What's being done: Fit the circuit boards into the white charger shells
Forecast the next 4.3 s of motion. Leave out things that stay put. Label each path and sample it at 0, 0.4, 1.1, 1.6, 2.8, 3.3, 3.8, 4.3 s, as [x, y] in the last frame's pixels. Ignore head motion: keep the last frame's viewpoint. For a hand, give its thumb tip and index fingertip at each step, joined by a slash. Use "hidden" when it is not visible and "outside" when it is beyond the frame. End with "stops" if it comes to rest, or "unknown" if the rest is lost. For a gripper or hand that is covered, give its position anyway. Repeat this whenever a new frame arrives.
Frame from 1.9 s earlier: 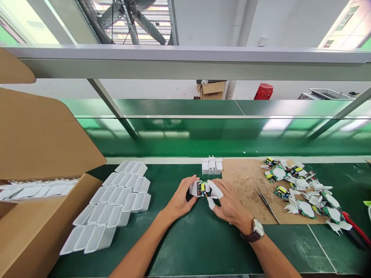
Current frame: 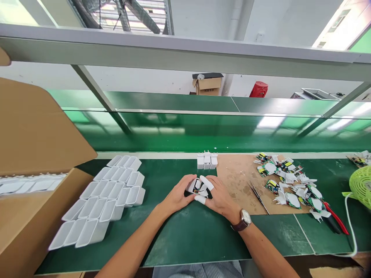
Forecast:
circuit board with white plug cap: [199, 186] [189, 179] [192, 177] [188, 177] [193, 177] [201, 173] [199, 184] [199, 183]
left hand: [195, 193]/[197, 176] [189, 184]/[189, 169] [187, 182]/[181, 164] [185, 179]/[187, 175] [198, 195]/[189, 175] [197, 191]/[190, 173] [196, 191]/[196, 179] [196, 190]/[199, 186]
right hand: [201, 193]/[200, 176] [201, 189]/[193, 178] [197, 188]/[188, 182] [197, 190]/[190, 181] [199, 183]/[193, 183] [198, 187]/[197, 180] [195, 195]/[196, 174] [192, 196]/[197, 173]

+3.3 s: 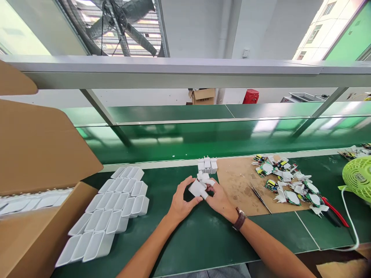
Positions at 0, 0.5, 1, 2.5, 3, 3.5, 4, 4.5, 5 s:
white charger shell: [197, 189] [198, 192] [197, 191] [195, 170] stops
circuit board with white plug cap: [202, 178] [201, 189] [201, 188] hidden hidden hidden hidden hidden hidden
white charger shell: hidden hidden hidden hidden [135, 170] [166, 183] [162, 190] [160, 191] [160, 188]
cluster of empty white shells: [110, 210] [110, 210] [110, 210] [110, 210] [110, 210] [110, 210] [110, 210] [117, 205] [117, 203]
left hand: [200, 196]/[192, 178] [199, 195]/[198, 183] [198, 195]/[202, 190] [158, 162]/[155, 156] [142, 170]/[131, 164] [171, 184]/[163, 179] [83, 208]/[82, 203] [88, 199]/[94, 194] [102, 181]/[115, 181]
right hand: [201, 192]/[199, 184] [198, 201]/[198, 179] [195, 202]/[198, 178] [201, 198]/[198, 181] [201, 196]/[198, 181] [201, 195]/[198, 183] [195, 200]/[191, 184] [164, 205]/[156, 188] [150, 207]/[137, 193]

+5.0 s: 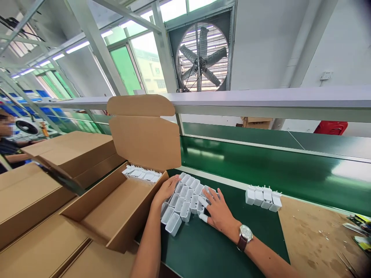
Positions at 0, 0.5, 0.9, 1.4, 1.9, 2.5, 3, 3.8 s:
white charger shell: [217, 201] [218, 198] [218, 198] [233, 215] [249, 220] [244, 220] [243, 221] [241, 220]
circuit board with white plug cap: hidden hidden hidden hidden hidden [359, 237] [297, 253] [267, 219]
left hand: [180, 176]/[183, 180] [174, 231]/[176, 194] [196, 218]/[199, 198] [235, 220]/[228, 220] [254, 230]/[246, 230] [249, 231]/[245, 232] [248, 232]/[244, 229] [248, 238]/[239, 201]
right hand: [203, 216]/[197, 197] [222, 212]/[219, 193] [237, 228]/[235, 206] outside [367, 235]/[363, 221] [344, 237]/[338, 216] [315, 273]/[296, 239] [274, 231]/[272, 212]

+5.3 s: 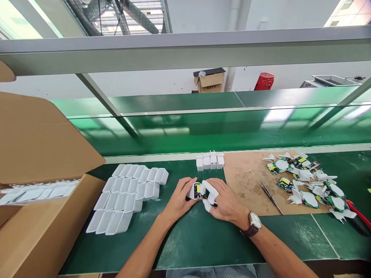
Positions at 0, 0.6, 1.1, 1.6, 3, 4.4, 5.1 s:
white charger shell: [192, 192] [192, 191] [196, 193] [198, 189] [197, 188] [201, 192] [202, 197]
circuit board with white plug cap: [201, 190] [201, 189] [201, 192] [190, 189] [190, 191] [197, 183] [203, 188]
left hand: [198, 197]/[197, 179] [198, 196]/[197, 179] [201, 200]/[201, 181] [195, 191]/[194, 173] [196, 192]/[191, 175] [201, 202]/[196, 184] [203, 204]/[203, 195]
right hand: [208, 199]/[201, 182] [208, 199]/[202, 181] [202, 204]/[200, 185] [205, 197]/[197, 188] [203, 195]/[196, 186] [204, 188]/[196, 190] [200, 203]/[201, 177]

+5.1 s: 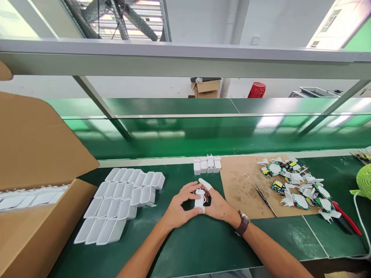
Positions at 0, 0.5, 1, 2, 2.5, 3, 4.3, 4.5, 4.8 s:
white charger shell: [199, 202] [199, 198] [187, 175] [190, 169] stops
white charger shell: [158, 180] [158, 180] [158, 180] [191, 193] [191, 192] [189, 193] [191, 191] [187, 197] [191, 199]
circuit board with white plug cap: hidden hidden hidden hidden hidden [284, 169] [214, 186] [206, 184] [210, 182]
left hand: [201, 208]/[200, 199] [201, 208]/[203, 197] [190, 181]/[189, 177] [189, 195]/[185, 198] [196, 203]/[193, 197] [194, 202]/[193, 199] [192, 201]/[189, 178] [195, 208]/[185, 175] [196, 212]/[196, 190]
right hand: [197, 208]/[199, 181] [197, 209]/[197, 181] [199, 207]/[200, 183] [210, 199]/[206, 189] [281, 178]/[275, 172] [282, 171]/[276, 162] [221, 193]/[214, 179] [211, 190]/[208, 172] [213, 189]/[213, 174]

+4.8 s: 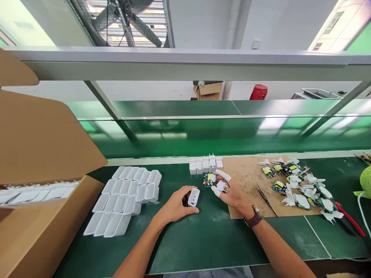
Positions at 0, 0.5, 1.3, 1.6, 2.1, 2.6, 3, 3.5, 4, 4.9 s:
circuit board with white plug cap: [212, 181] [204, 191] [201, 191] [201, 190] [201, 190] [201, 190] [200, 192] [191, 191] [194, 185] [191, 193]
left hand: [198, 209]/[198, 188] [195, 195]/[196, 181] [195, 194]/[197, 181] [196, 194]/[197, 181] [196, 194]/[197, 181] [197, 195]/[197, 181] [197, 197]/[198, 182] [196, 195]/[194, 175] [199, 198]/[189, 172] [196, 194]/[193, 187]
right hand: [215, 188]/[214, 173] [208, 201]/[207, 184] [209, 200]/[204, 184] [208, 199]/[205, 183] [208, 199]/[204, 183] [208, 200]/[203, 184] [206, 201]/[201, 186] [204, 199]/[197, 189] stops

